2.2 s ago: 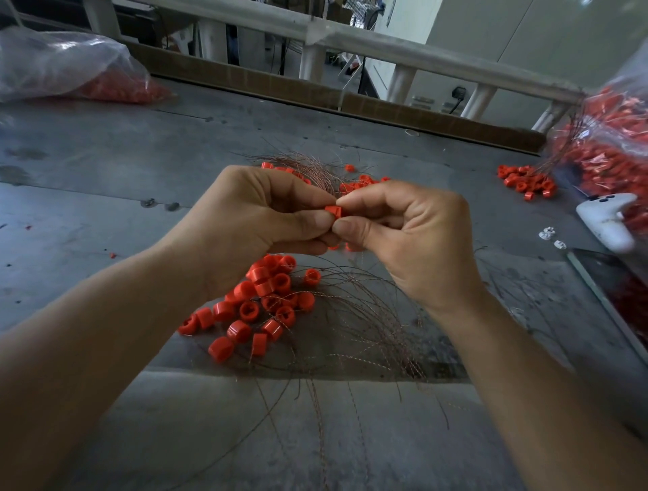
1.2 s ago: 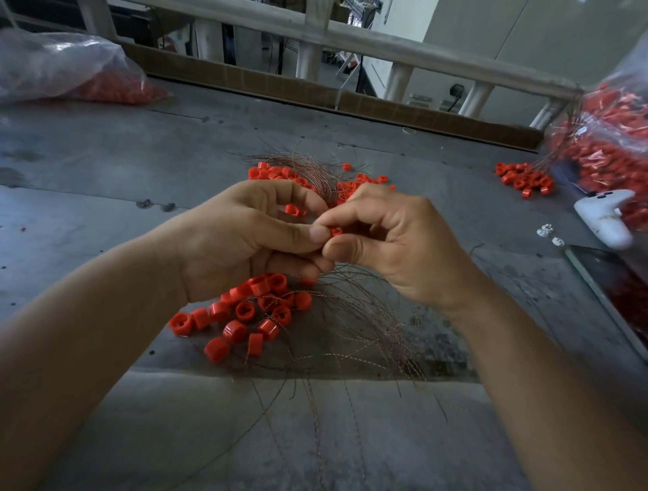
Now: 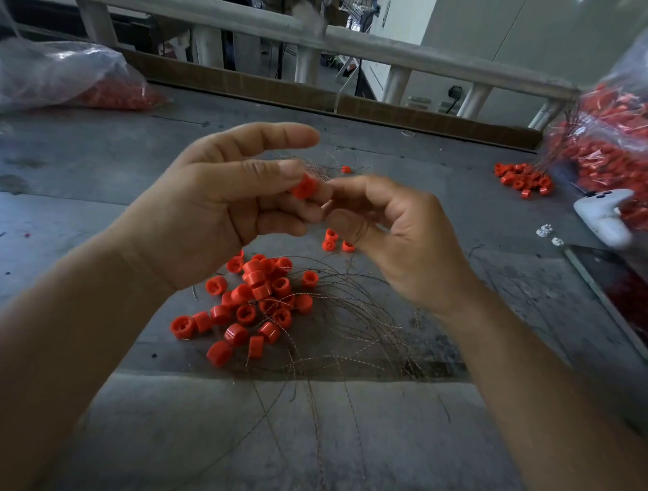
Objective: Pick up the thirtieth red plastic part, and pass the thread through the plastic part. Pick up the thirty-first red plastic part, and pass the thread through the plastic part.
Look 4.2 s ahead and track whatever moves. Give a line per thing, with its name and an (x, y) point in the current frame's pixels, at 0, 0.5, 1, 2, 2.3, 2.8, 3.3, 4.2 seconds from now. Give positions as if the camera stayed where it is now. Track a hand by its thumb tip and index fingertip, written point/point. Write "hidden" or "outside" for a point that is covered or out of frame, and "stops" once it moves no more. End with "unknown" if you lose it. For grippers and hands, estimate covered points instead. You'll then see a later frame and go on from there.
red plastic cap: (304, 187) (274, 232) (252, 265) hidden hidden hidden hidden hidden
red plastic cap: hidden hidden hidden hidden (256, 207) (279, 225) (281, 222) hidden
thin twisted wire thread: (339, 215) (328, 183) (316, 262) hidden hidden hidden hidden hidden
left hand: (315, 189)/(323, 142) (273, 160)/(290, 131) (260, 262)/(269, 243) (245, 213)/(277, 210) (258, 203)/(270, 189) (287, 225)/(295, 211) (290, 221)/(297, 209) (316, 196)/(334, 180)
right hand: (318, 216)/(313, 177) (346, 191)/(350, 205) (319, 258)/(331, 268) (375, 182)/(382, 205) (383, 185)/(386, 202) (366, 203)/(333, 190) (357, 195)/(338, 178) (341, 191)/(331, 176)

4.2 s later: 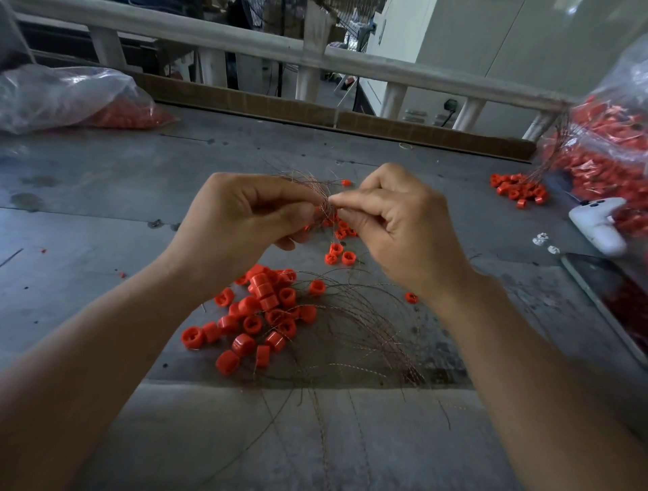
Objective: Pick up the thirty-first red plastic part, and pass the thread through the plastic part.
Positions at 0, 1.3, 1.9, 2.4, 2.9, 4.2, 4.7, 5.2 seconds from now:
thin twisted wire thread: (328, 208) (334, 224) (337, 220) (338, 220) (338, 219) (338, 214) stops
left hand: (315, 210)/(332, 195) (318, 240)/(332, 205) (321, 238)/(343, 204) (318, 230)/(343, 199) (315, 231)/(342, 199) (310, 234)/(339, 203) (307, 229)/(335, 200) (316, 228)/(333, 201)
right hand: (339, 204)/(330, 190) (336, 211)/(331, 222) (338, 213)/(332, 223) (338, 215)/(333, 223) (336, 213)/(330, 221) (332, 217)/(338, 217) (333, 216)/(339, 218) (337, 214)/(345, 202)

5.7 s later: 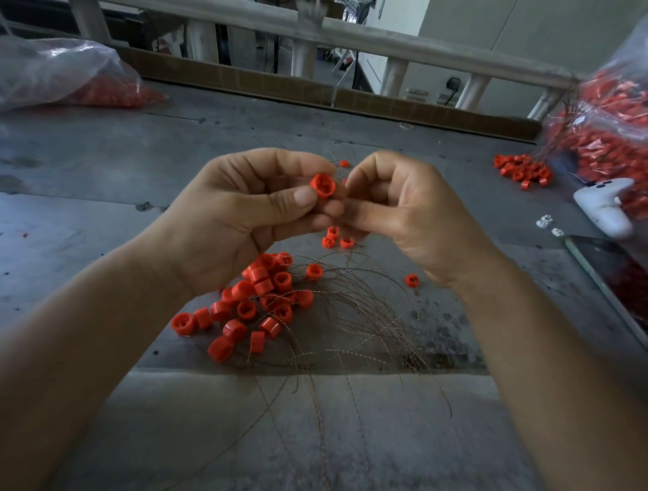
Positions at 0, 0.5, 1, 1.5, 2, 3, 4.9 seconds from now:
red plastic cap: (323, 185) (317, 180) (319, 185) (314, 195) (313, 197) (321, 200) (297, 194)
small red plastic insert: hidden hidden hidden (339, 183) (323, 196) (326, 200) hidden
thin twisted wire thread: (340, 197) (336, 175) hidden hidden hidden hidden hidden
left hand: (312, 206)/(339, 186) (305, 199)/(334, 181) (309, 202)/(336, 182) (307, 208)/(322, 192) (310, 210)/(326, 187) (315, 214)/(337, 205) (309, 190)/(328, 140)
right hand: (328, 211)/(345, 196) (367, 206)/(360, 198) (374, 186)/(377, 188) (333, 195)/(327, 168) (314, 205)/(311, 167) (317, 206)/(320, 182) (294, 218)/(283, 174)

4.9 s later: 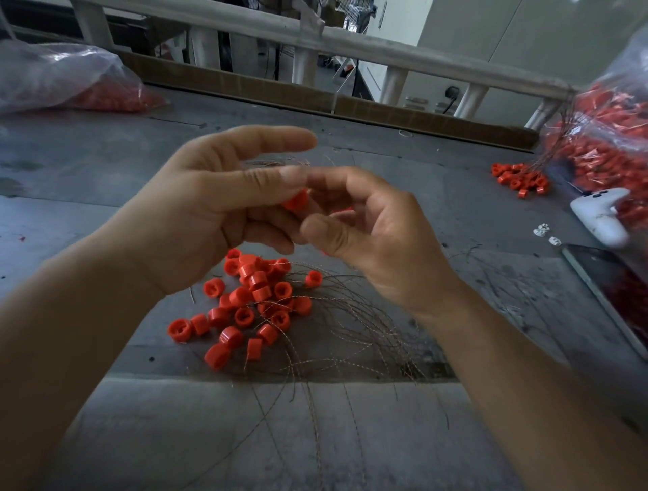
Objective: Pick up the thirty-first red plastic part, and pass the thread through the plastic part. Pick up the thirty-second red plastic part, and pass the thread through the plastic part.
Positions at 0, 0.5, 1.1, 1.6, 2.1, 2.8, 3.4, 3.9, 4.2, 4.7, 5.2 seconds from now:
red plastic cap: (296, 199) hidden hidden hidden (252, 261) hidden hidden hidden hidden hidden hidden
thin twisted wire thread: hidden (309, 182) (316, 188) (343, 273) (338, 273) hidden hidden hidden hidden hidden hidden
right hand: (293, 224)/(282, 180) (318, 196)/(320, 201) (346, 191)/(356, 210) (348, 255)/(360, 267) (336, 275)/(345, 270) (366, 195)/(371, 210) (361, 211)/(358, 216) (336, 234)/(333, 228) (335, 235)/(334, 229) (330, 220)/(311, 212) (334, 224)/(311, 216)

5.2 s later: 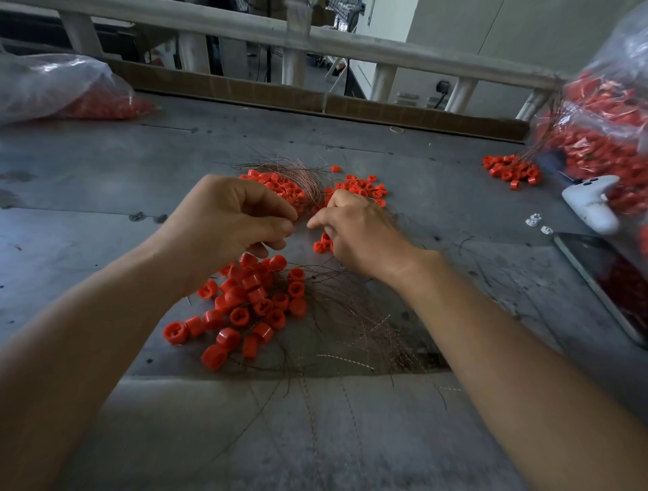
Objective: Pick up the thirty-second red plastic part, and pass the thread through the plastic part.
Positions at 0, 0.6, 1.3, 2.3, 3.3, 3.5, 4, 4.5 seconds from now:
red plastic cap: hidden hidden (289, 210) hidden (304, 207) (300, 207) (302, 204) (302, 197)
thin twisted wire thread: hidden (314, 209) (449, 154) (307, 213) (324, 197) (323, 197) (315, 207) (319, 201)
left hand: (292, 229)/(296, 219) (292, 225)/(301, 215) (301, 230)/(311, 201) (308, 219)/(306, 219) (303, 228)/(317, 197) (306, 230)/(318, 190) (312, 231)/(318, 199) (319, 241)/(322, 191)
right hand: (326, 222)/(303, 216) (334, 217)/(314, 206) (465, 90)/(481, 63) (300, 221)/(310, 210) (322, 196)/(325, 192) (322, 196)/(323, 194) (311, 208)/(311, 211) (317, 207)/(319, 210)

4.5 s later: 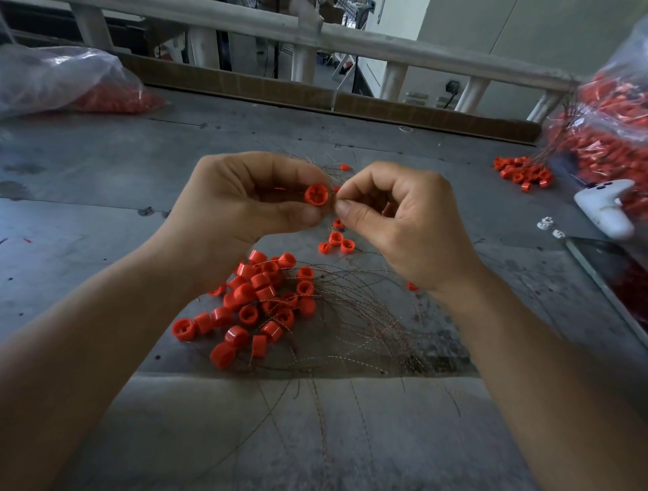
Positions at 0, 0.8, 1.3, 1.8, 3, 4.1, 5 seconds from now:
red plastic cap: (317, 195) (319, 191) (321, 194) (314, 184) (328, 206) (328, 203) (322, 191)
thin twisted wire thread: (333, 200) (336, 197) (338, 198) (337, 194) (342, 212) (345, 209) (341, 200)
left hand: (333, 241)/(337, 189) (304, 209)/(333, 175) (323, 210)/(339, 184) (301, 206)/(326, 183) (320, 232)/(346, 205) (323, 223)/(347, 199) (310, 211)/(335, 194)
right hand: (330, 206)/(333, 209) (334, 198)/(335, 202) (325, 208)/(332, 205) (333, 203)/(344, 206) (340, 213)/(347, 218) (343, 211)/(345, 212) (388, 202)/(387, 206)

